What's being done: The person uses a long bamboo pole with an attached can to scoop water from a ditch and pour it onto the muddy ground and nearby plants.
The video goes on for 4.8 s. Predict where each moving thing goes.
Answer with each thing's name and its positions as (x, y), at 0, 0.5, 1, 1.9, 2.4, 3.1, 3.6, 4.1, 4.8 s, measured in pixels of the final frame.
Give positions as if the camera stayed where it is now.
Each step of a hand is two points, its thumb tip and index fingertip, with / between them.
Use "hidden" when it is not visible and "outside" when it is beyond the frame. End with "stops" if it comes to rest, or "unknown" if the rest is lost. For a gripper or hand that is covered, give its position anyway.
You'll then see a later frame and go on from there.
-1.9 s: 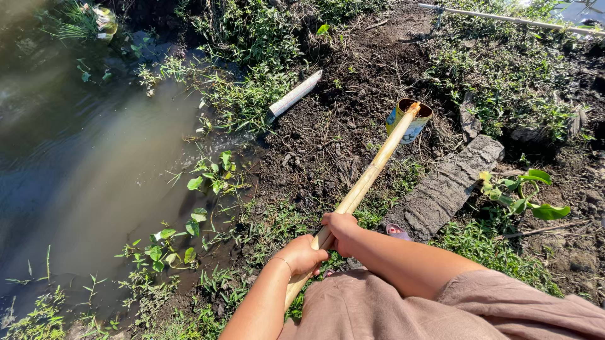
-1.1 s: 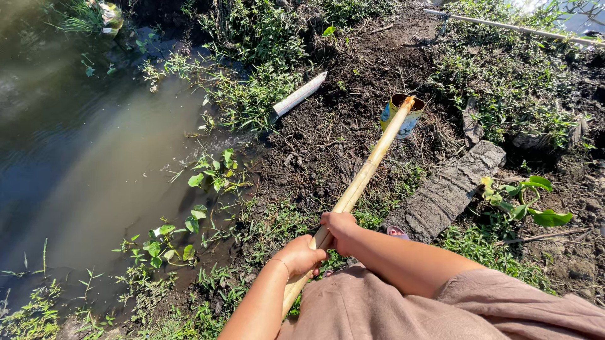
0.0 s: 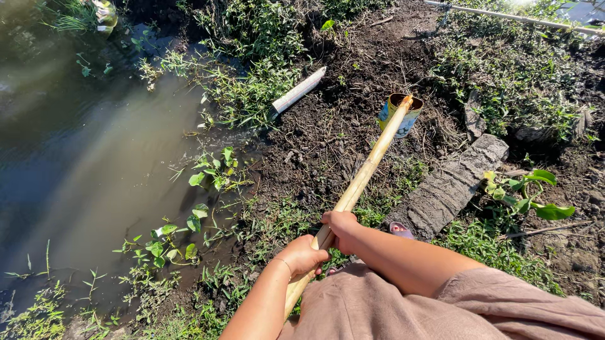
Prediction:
bamboo pole with attached can: (361, 179) (363, 179) (358, 178) (356, 177) (359, 174) (361, 165) (363, 161) (361, 165) (355, 176)
right hand: (323, 217)/(327, 222) (324, 217)/(329, 222) (321, 217)/(325, 221) (319, 217)/(322, 219) (320, 214)/(323, 215) (318, 210)/(333, 210) (318, 209)/(335, 209) (317, 213)/(333, 212) (319, 217)/(325, 219)

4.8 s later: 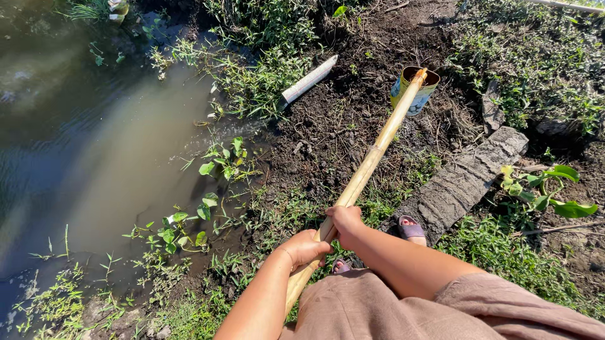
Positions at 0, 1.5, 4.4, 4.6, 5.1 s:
bamboo pole with attached can: (366, 168) (283, 175) (168, 227) (180, 233) (246, 195)
left hand: (332, 251)/(330, 250) (282, 311)/(275, 306) (206, 277)/(201, 278) (233, 298)/(228, 295) (297, 307)/(289, 301)
right hand: (328, 209)/(334, 211) (281, 190)/(284, 193) (312, 210)/(315, 210) (287, 233)/(290, 235) (238, 230)/(242, 240)

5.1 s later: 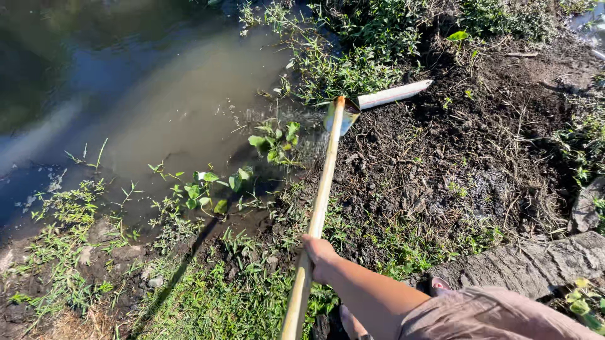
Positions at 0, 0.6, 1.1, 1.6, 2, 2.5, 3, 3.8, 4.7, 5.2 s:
bamboo pole with attached can: (320, 203) (428, 165) (456, 147) (458, 141) (478, 138) (490, 141) (486, 138) (482, 138) (478, 132) (485, 142)
left hand: (336, 339)/(327, 327) (399, 265)/(388, 253) (435, 238)/(423, 231) (444, 233)/(429, 226) (451, 230)/(436, 222) (455, 228)/(442, 222) (456, 227)/(440, 221) (462, 228)/(448, 224) (462, 226)/(446, 222) (465, 235)/(447, 233)
right hand: (302, 235)/(301, 246) (397, 175)/(398, 176) (424, 156)/(424, 159) (429, 153)/(428, 156) (442, 151)/(443, 153) (455, 154)/(455, 154) (451, 153)/(452, 155) (449, 153)/(452, 156) (445, 148)/(445, 152) (446, 159)/(447, 162)

